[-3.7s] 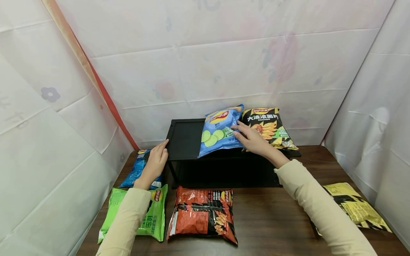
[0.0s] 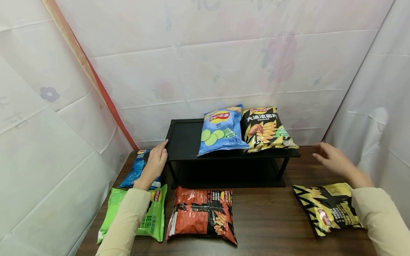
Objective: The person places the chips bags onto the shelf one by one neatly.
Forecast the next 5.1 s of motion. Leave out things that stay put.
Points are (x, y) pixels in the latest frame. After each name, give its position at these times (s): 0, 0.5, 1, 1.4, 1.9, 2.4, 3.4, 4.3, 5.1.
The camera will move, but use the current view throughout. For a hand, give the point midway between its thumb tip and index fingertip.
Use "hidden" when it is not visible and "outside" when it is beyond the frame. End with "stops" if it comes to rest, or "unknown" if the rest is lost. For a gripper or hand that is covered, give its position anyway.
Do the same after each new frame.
black and yellow chips bag: (332, 207) (332, 207) (332, 207) (328, 204) (324, 201) (325, 201) (321, 197) (322, 192) (323, 189)
right hand: (308, 150) (305, 179) (306, 193) (306, 189) (306, 179) (302, 181) (303, 181) (307, 175) (305, 187)

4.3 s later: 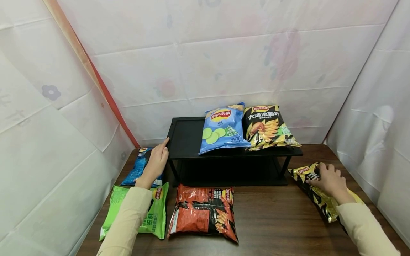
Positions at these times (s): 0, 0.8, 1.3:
right hand: (309, 173) (307, 186) (305, 176)

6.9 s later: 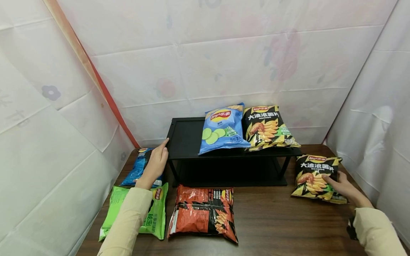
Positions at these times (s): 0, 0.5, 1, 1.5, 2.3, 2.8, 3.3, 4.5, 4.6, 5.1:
black and yellow chips bag: (318, 178) (318, 178) (317, 176) (320, 175) (323, 179) (326, 189) (329, 196) (305, 208) (303, 208) (299, 210)
right hand: (329, 172) (322, 173) (321, 172) (325, 169) (329, 171) (333, 178) (337, 184) (310, 193) (307, 193) (303, 195)

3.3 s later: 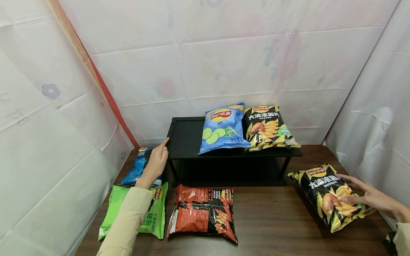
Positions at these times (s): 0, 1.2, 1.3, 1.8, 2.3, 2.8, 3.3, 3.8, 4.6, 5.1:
black and yellow chips bag: (329, 196) (305, 208) (302, 209) (299, 210) (284, 201) (268, 184) (266, 175) (262, 169) (258, 168) (258, 169)
right hand: (337, 184) (310, 193) (307, 194) (303, 195) (287, 186) (273, 175) (269, 167) (266, 164) (260, 165) (260, 176)

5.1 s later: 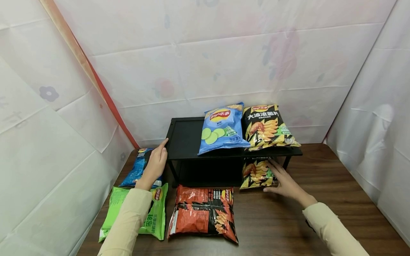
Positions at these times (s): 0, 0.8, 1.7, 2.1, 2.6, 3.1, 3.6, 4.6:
right hand: (261, 176) (258, 175) (262, 167) (263, 167) (261, 167) (268, 167) (288, 167) (286, 142)

